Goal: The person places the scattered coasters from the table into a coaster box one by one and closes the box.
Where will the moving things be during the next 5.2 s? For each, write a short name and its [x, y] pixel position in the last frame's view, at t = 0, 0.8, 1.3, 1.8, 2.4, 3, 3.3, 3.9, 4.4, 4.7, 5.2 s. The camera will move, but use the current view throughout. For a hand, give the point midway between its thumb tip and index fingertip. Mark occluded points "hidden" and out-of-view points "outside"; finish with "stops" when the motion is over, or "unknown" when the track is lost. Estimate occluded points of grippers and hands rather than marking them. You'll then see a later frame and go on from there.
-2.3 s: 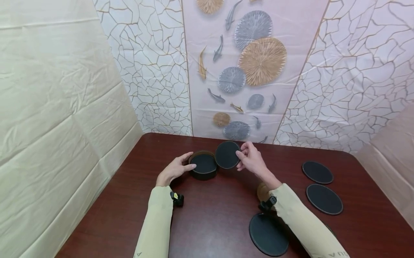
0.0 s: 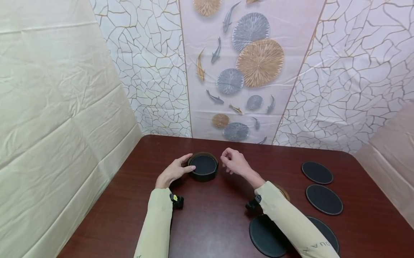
round black coaster: [317, 173] [317, 173] [317, 173] [317, 173] [317, 173] [317, 173] [317, 173] [317, 173] [315, 174] [313, 173] [309, 168]
right hand: [225, 158] [254, 158] [273, 161] [288, 163] [299, 165] [313, 165] [318, 169] [324, 170] [324, 175] [323, 175] [325, 163]

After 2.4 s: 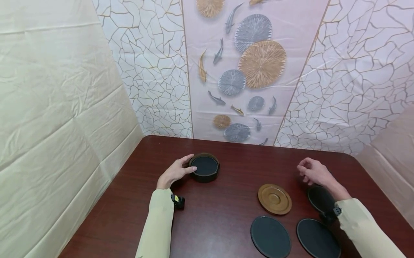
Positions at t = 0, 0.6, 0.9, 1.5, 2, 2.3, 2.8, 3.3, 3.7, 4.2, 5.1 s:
round black coaster: [318, 174] [318, 174] [318, 174] [318, 174] [317, 175] [316, 175] [313, 170] [308, 165] [301, 158] [289, 156] [263, 150]
right hand: [300, 167] [314, 167] [320, 170] [326, 171] [326, 177] [325, 176] [327, 165] [321, 154] [314, 151] [303, 148] [277, 143]

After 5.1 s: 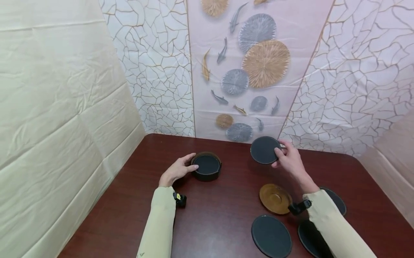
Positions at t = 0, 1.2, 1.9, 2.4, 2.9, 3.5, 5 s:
round black coaster: [266, 150] [229, 156] [217, 158] [210, 161] [206, 163] stops
right hand: [279, 143] [241, 149] [227, 151] [222, 153] [221, 159] [237, 162] [288, 175]

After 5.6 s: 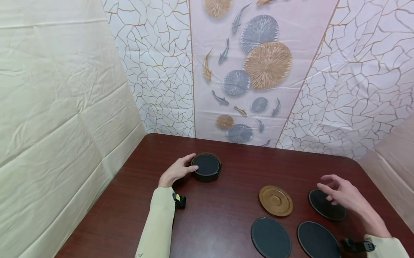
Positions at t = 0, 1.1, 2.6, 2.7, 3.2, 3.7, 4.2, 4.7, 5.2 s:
round black coaster: [327, 205] hidden [323, 198] [323, 197] [308, 187] [287, 176] [267, 169] [250, 161] [234, 158]

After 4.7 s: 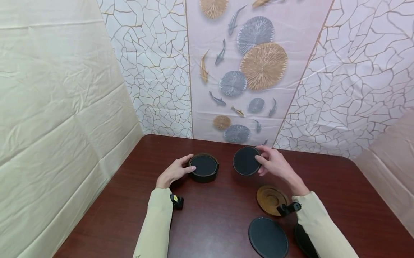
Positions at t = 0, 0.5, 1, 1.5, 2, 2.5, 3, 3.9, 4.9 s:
round black coaster: [247, 161] [231, 158] [220, 156] [212, 156] [205, 161] [203, 162] stops
right hand: [258, 152] [243, 151] [234, 150] [225, 152] [219, 155] [217, 158] [219, 158] [243, 170] [282, 190]

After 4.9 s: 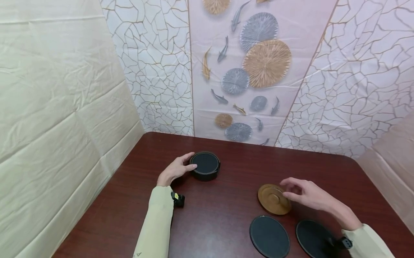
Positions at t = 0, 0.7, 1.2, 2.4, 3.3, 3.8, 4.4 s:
round black coaster: [317, 240] [317, 240] [317, 240] [329, 241] [327, 228] [305, 210] [283, 190]
right hand: [284, 189] [307, 211] [313, 220] [320, 222] [313, 206] [300, 191] [284, 178]

